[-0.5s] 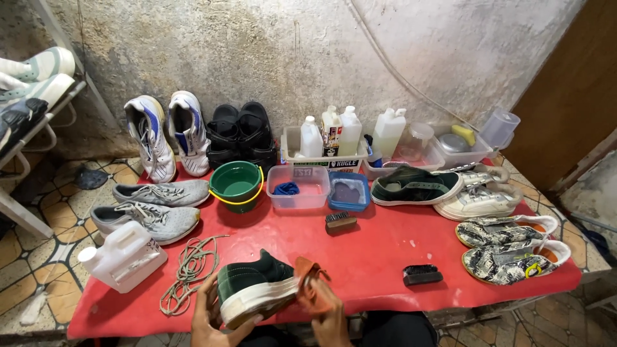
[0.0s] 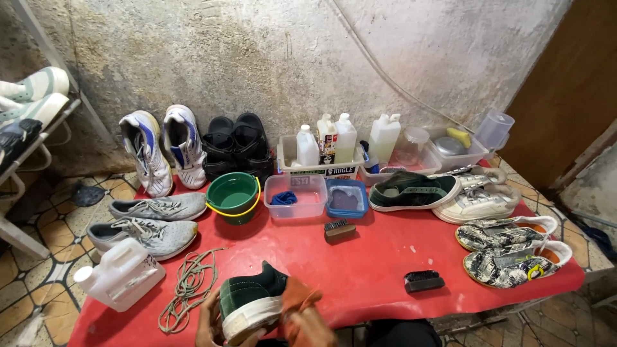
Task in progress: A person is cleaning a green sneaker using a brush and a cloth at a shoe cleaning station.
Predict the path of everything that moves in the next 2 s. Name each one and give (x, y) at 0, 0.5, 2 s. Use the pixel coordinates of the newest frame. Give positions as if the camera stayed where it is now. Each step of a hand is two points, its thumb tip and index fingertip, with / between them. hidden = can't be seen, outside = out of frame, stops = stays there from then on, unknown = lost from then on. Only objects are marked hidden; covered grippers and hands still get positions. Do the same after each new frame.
green sneaker with white sole: (251, 302) (258, 302) (266, 302)
orange cloth: (299, 301) (314, 294) (303, 320)
left hand: (267, 324)/(221, 284) (262, 334)/(223, 286) (282, 330)/(243, 287)
right hand: (296, 321)/(287, 318) (315, 301)/(312, 279) (298, 332)/(300, 326)

